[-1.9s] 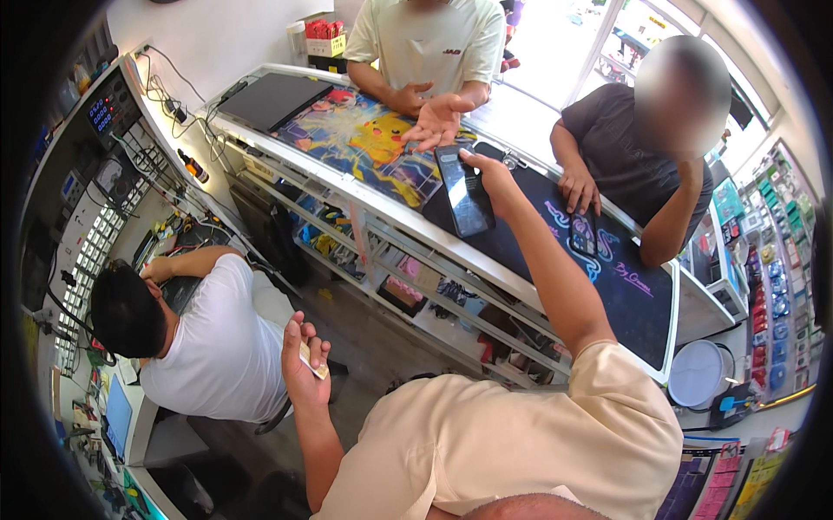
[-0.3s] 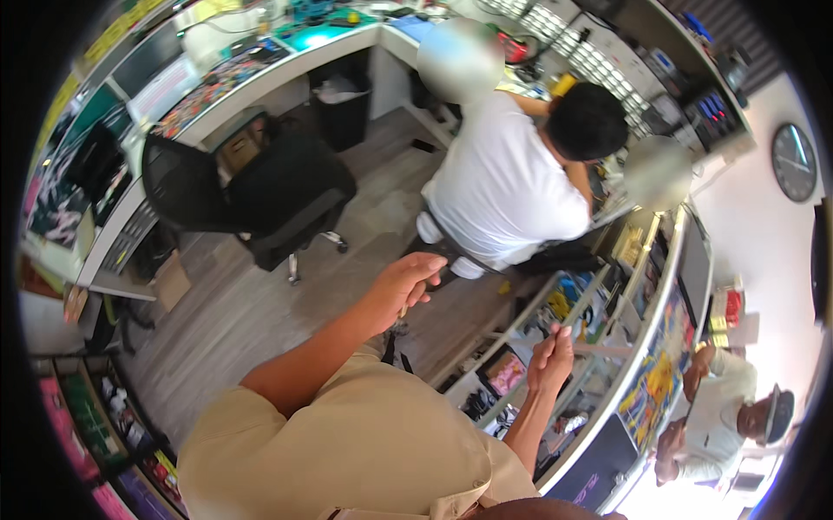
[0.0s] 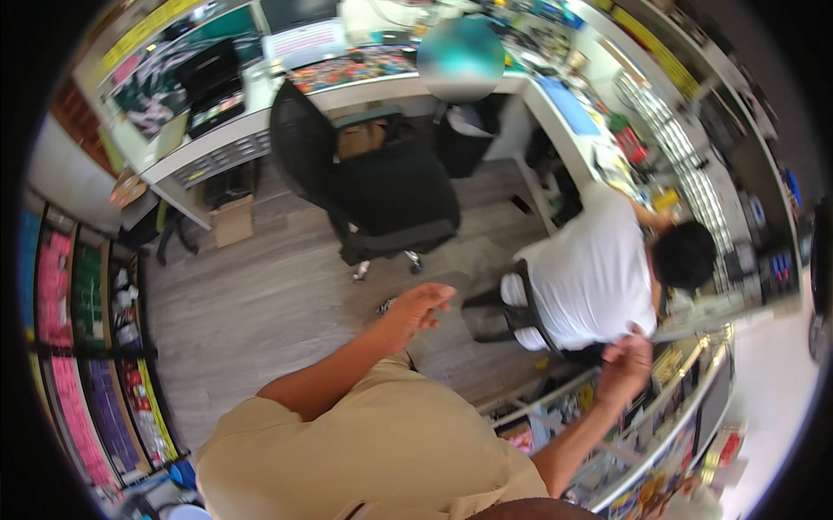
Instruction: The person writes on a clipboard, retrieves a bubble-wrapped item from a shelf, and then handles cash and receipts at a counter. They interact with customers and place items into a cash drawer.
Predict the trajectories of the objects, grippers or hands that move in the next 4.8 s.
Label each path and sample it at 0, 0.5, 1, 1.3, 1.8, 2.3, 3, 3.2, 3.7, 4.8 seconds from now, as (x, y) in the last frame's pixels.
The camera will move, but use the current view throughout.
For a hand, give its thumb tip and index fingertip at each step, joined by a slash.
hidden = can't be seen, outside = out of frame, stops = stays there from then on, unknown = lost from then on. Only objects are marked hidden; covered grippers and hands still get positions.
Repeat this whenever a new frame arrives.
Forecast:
folded yellow banknote: hidden hidden hidden (437, 225) (422, 289) (503, 335) (603, 352) (629, 355) (684, 361) (599, 221)
left hand: (445, 291)/(451, 295) (401, 172)/(410, 181) (423, 160)/(432, 171) (459, 189)/(469, 199) (450, 260)/(456, 270) (539, 331)/(533, 336) (675, 449)/(674, 444) (668, 453)/(669, 449) (692, 380)/(688, 377) (623, 215)/(625, 220)
right hand: (637, 335)/(632, 325) (549, 108)/(551, 105) (498, 209)/(493, 212) (481, 275)/(474, 274) (475, 371)/(469, 363) (527, 437)/(521, 427) (473, 505)/(471, 495) (471, 514)/(467, 504) (514, 484)/(505, 475) (559, 365)/(551, 365)

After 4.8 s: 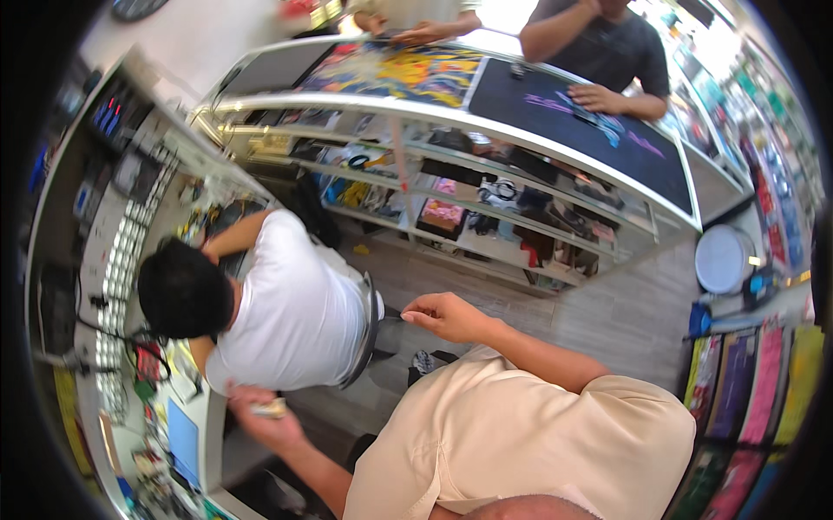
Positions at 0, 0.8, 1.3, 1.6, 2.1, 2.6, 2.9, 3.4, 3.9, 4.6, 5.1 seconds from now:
folded yellow banknote: (268, 408) (663, 285) (704, 276) (725, 263) (727, 371) (687, 488) outside hidden hidden hidden hidden
left hand: (239, 397)/(235, 381) (677, 260)/(674, 259) (713, 265)/(709, 262) (733, 261)/(730, 262) (730, 376)/(727, 378) (683, 496)/(679, 496) outside outside outside outside outside
right hand: (410, 319)/(410, 316) (681, 292)/(670, 289) (727, 293)/(718, 290) (737, 331)/(729, 327) (712, 431)/(706, 430) (669, 504)/(661, 503) outside outside outside outside outside

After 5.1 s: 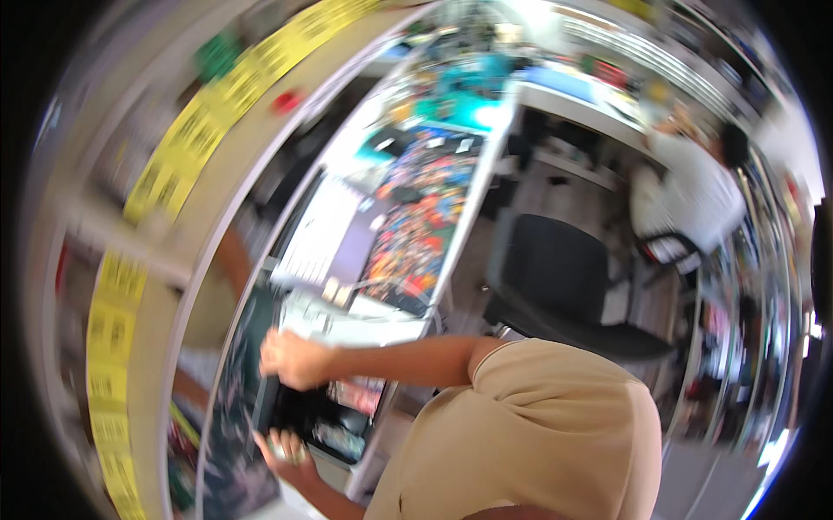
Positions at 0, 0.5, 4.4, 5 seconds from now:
green banknote: (286, 451) hidden (782, 338) (774, 348)
black metal cash box: (319, 403) (344, 405) stops
left hand: (256, 434)/(270, 435) (378, 413)/(386, 425) (787, 344)/(787, 341) (782, 341)/(781, 336)
right hand: (287, 375)/(273, 372) (478, 410)/(474, 394) unknown

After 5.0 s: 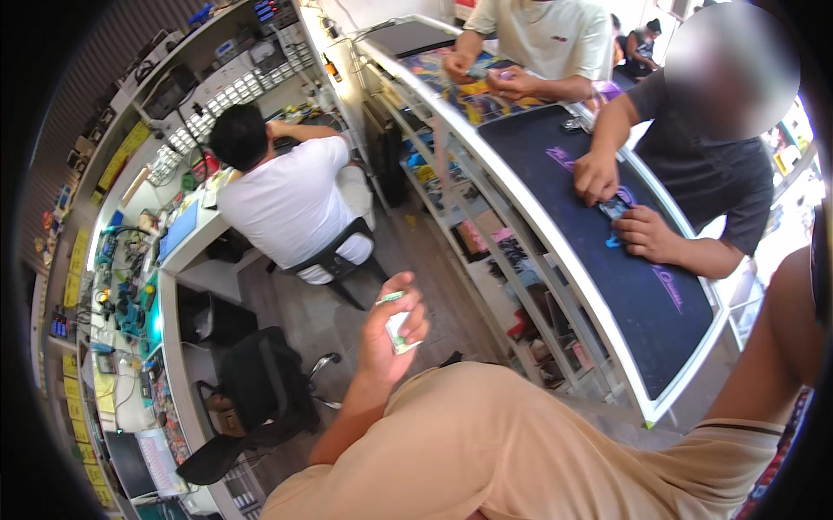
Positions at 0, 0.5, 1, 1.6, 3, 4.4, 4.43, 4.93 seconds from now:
green banknote: (397, 325) (431, 329) (418, 352) (360, 247) (446, 233) hidden hidden hidden
blue banknote: (479, 69) (479, 69) (479, 69) (474, 99) (453, 183) (406, 306) (403, 313) (327, 398)
left hand: (403, 299)/(412, 279) (425, 306)/(432, 292) (417, 316)/(427, 305) (374, 231)/(389, 231) (468, 222)/(464, 220) (426, 303)/(435, 318) (425, 310)/(432, 325) (361, 371)/(366, 375)

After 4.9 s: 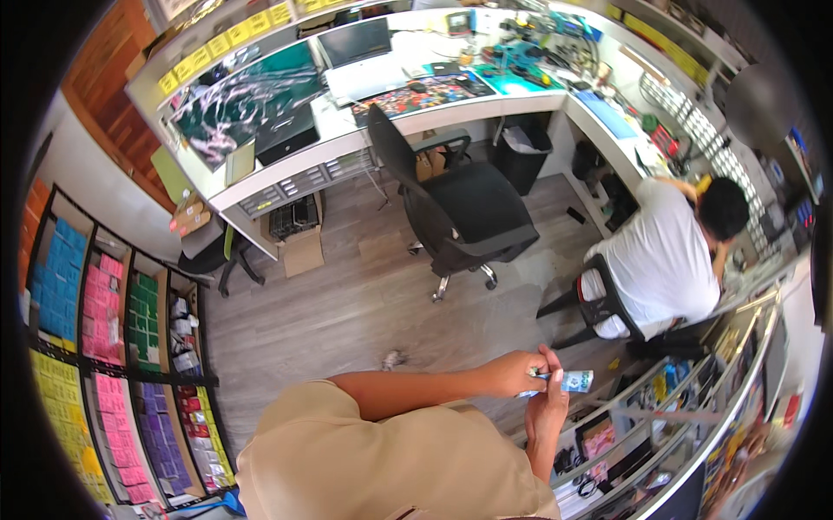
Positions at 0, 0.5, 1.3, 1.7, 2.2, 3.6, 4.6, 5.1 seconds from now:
green banknote: hidden (297, 241) hidden hidden hidden (273, 146) hidden hidden
blue banknote: (562, 381) (380, 158) (318, 131) (307, 78) (306, 130) (287, 129) (280, 145) (282, 143)
black metal cash box: (286, 135) (286, 135) (289, 136) (286, 115) (296, 134) (291, 127) stops
left hand: (553, 385)/(541, 382) (313, 234)/(316, 243) (260, 163)/(261, 169) (251, 111)/(249, 108) (253, 114)/(251, 114) (284, 141)/(283, 147) (274, 165)/(274, 170) (275, 164)/(274, 170)
right hand: (561, 376)/(554, 353) (384, 157)/(385, 165) (317, 134)/(325, 139) (304, 84)/(317, 82) (307, 140)/(315, 147) (306, 142)/(309, 144) (294, 153)/(294, 153) (294, 152)/(298, 149)

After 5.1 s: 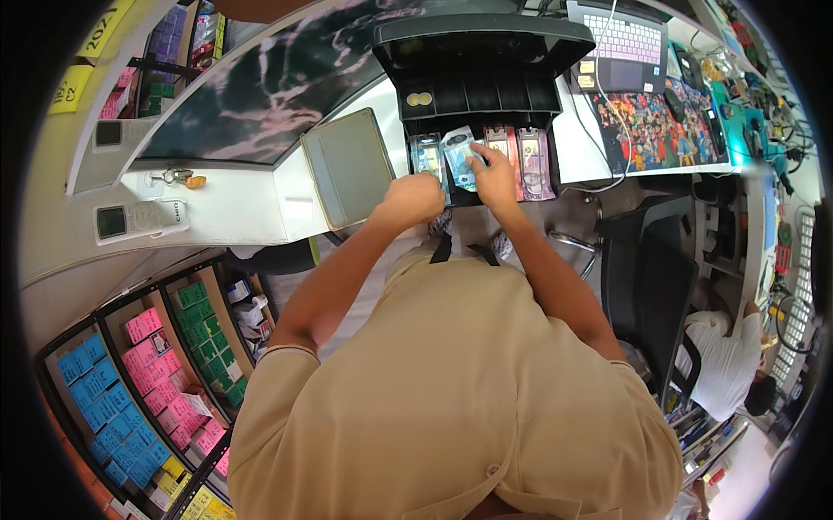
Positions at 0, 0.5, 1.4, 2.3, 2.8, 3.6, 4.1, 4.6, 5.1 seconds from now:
green banknote: hidden hidden hidden hidden hidden hidden hidden (646, 426) (665, 448)
blue banknote: (459, 157) (430, 178) (448, 173) (448, 173) (448, 173) (448, 173) hidden hidden hidden
purple banknote: (535, 164) (535, 164) (533, 157) (656, 197) (623, 231) (590, 170) (640, 314) (647, 447) (652, 502)
black metal cash box: (479, 126) (479, 126) (479, 126) (479, 126) (479, 126) (516, 129) (507, 149) hidden hidden
left hand: (441, 195)/(429, 196) (431, 172)/(424, 173) (486, 201)/(487, 196) (536, 209)/(526, 197) (528, 174)/(519, 175) (580, 109)/(576, 80) (499, 202)/(486, 173) (642, 440)/(643, 429) (661, 457)/(659, 452)
right hand: (470, 159)/(473, 146) (439, 170)/(441, 158) (533, 198)/(532, 190) (665, 199)/(664, 182) (620, 233)/(618, 225) (585, 188)/(586, 179) (632, 305)/(635, 288) (652, 445)/(652, 436) (652, 508)/(653, 504)

